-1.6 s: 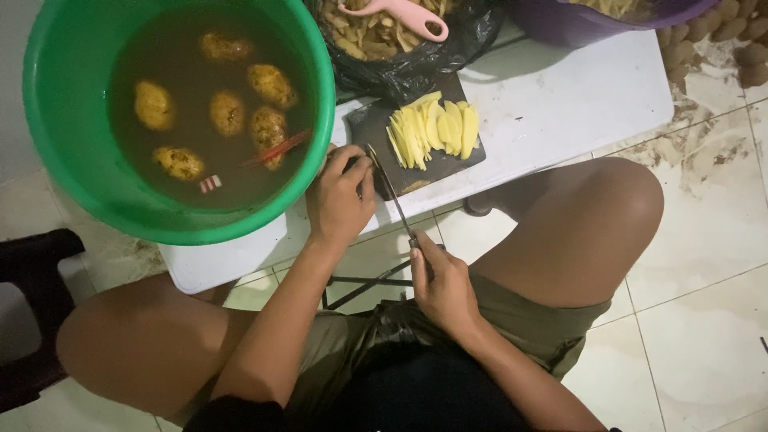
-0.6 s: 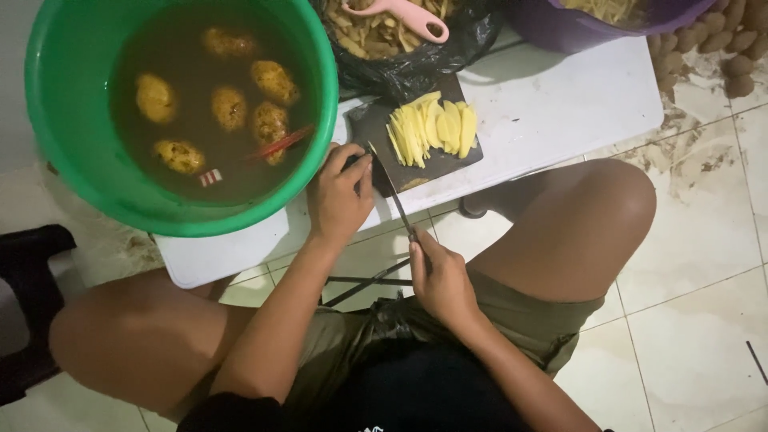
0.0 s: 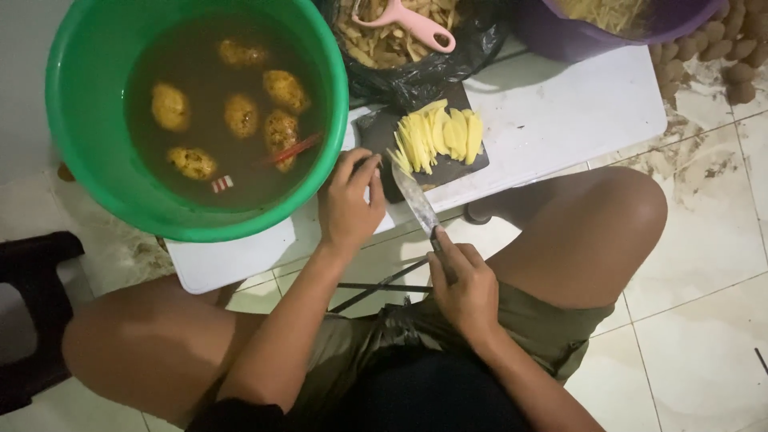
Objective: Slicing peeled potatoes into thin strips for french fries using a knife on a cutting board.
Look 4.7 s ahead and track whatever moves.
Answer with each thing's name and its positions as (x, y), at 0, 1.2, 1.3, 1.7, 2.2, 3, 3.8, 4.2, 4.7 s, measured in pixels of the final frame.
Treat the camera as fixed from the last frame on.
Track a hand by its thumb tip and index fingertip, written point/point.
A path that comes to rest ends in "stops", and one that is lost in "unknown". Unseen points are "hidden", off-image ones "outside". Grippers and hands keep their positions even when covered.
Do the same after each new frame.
yellow potato slice: hidden hidden hidden hidden hidden hidden hidden (419, 156) (391, 170)
left hand: (374, 169)/(380, 159) (422, 190)/(412, 168) (425, 191)/(411, 171) (415, 175)/(401, 143) (398, 165)/(390, 128) (416, 150)/(422, 135) (437, 131)/(448, 115) (411, 146)/(410, 135) (381, 166)/(382, 145)
right hand: (433, 259)/(438, 232) (432, 251)/(436, 224) (431, 252)/(435, 226) (433, 252)/(435, 227) (434, 254)/(422, 232) (441, 248)/(435, 229) stops

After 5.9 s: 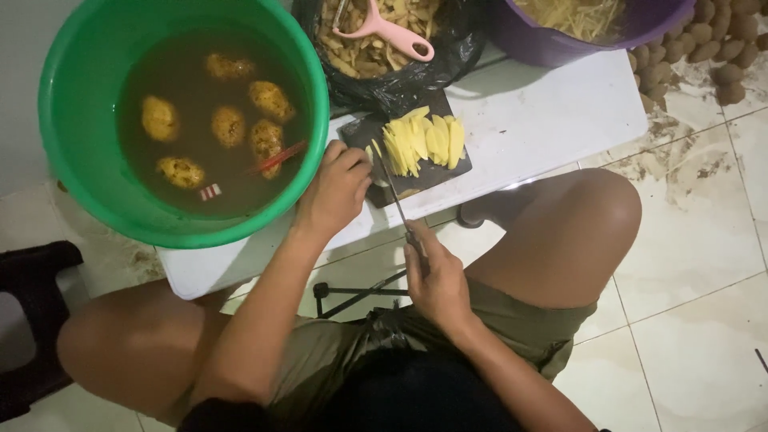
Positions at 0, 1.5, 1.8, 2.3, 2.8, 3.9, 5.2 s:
right hand: (409, 248)/(406, 222) (409, 248)/(407, 236) (400, 248)/(397, 236) (398, 250)/(395, 238) (397, 242)/(392, 231) (398, 248)/(394, 236) (395, 252)/(393, 238)

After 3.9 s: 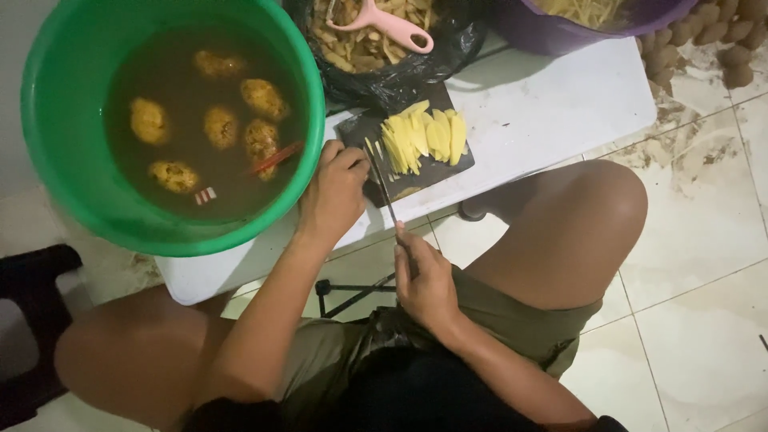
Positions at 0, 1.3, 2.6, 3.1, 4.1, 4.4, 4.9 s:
left hand: (369, 172)/(369, 172) (363, 177)/(367, 171) (356, 183)/(367, 171) (367, 172)/(366, 173) (357, 182)/(364, 174) (357, 184)/(365, 173) (363, 177)/(365, 176)

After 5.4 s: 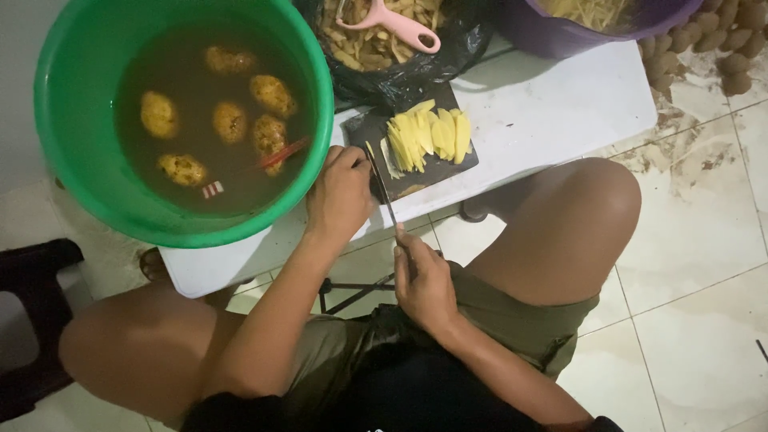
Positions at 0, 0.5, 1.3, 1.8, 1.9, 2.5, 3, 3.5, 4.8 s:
kitchen knife: (391, 211) (393, 217) (413, 214) (425, 216) (435, 217) (500, 192) (496, 193) (471, 199) (412, 216)
yellow potato slice: hidden hidden hidden hidden hidden hidden hidden (390, 185) (363, 189)
left hand: (367, 182)/(368, 173) (371, 177)/(371, 173) (368, 187)/(383, 158) (369, 190)/(387, 146) (368, 187)/(383, 139) (460, 149)/(470, 124) (449, 157)/(472, 119) (382, 187)/(394, 162) (353, 181)/(350, 153)
right hand: (401, 251)/(397, 236) (403, 263)/(399, 251) (416, 249)/(407, 228) (432, 261)/(427, 238) (437, 256)/(434, 229) (494, 233)/(498, 209) (493, 234)/(498, 208) (479, 239)/(474, 212) (424, 247)/(424, 224)

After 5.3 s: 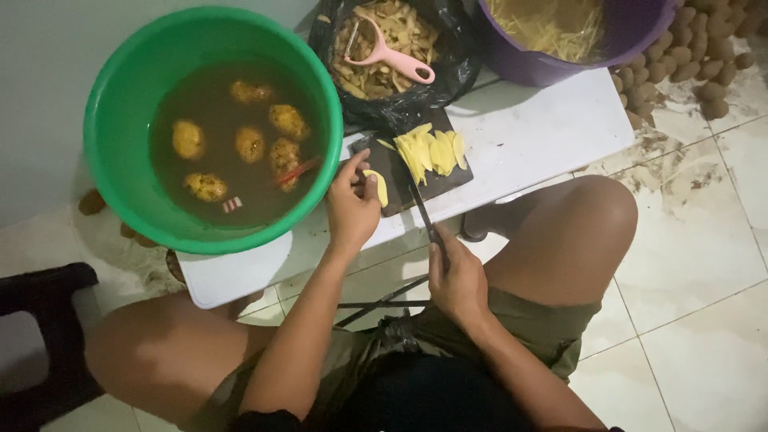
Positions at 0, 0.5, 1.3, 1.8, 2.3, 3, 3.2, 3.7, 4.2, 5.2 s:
kitchen knife: (426, 220) (434, 211) (419, 218) (419, 219) (413, 217) (408, 216) (407, 215) (405, 214) stops
yellow potato slice: (378, 186) (380, 181) (379, 164) (403, 186) (385, 176) stops
left hand: (369, 178)/(365, 152) (369, 177)/(368, 151) (378, 175)/(364, 156) (403, 201)/(398, 181) (380, 183)/(378, 177) stops
right hand: (435, 247)/(435, 227) (443, 246)/(441, 223) (433, 248)/(430, 227) (432, 248)/(429, 228) (426, 250)/(426, 230) (419, 255)/(417, 225) (417, 251)/(413, 224) (418, 254)/(411, 233) (418, 254)/(410, 229) (414, 246)/(406, 227)

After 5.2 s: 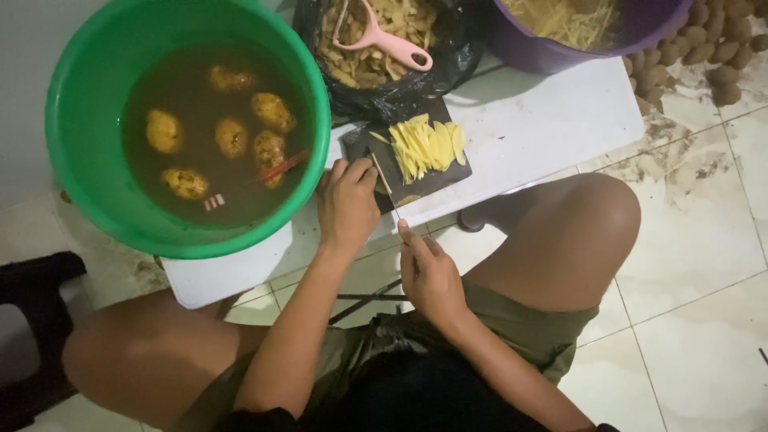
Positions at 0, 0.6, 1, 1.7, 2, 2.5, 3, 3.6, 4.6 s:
right hand: (408, 251)/(399, 230) (415, 253)/(408, 233) (408, 257)/(401, 238) (407, 255)/(399, 235) (406, 252)/(398, 233) (418, 260)/(413, 246) (407, 258)/(401, 244) (407, 257)/(399, 241) (417, 263)/(413, 248)

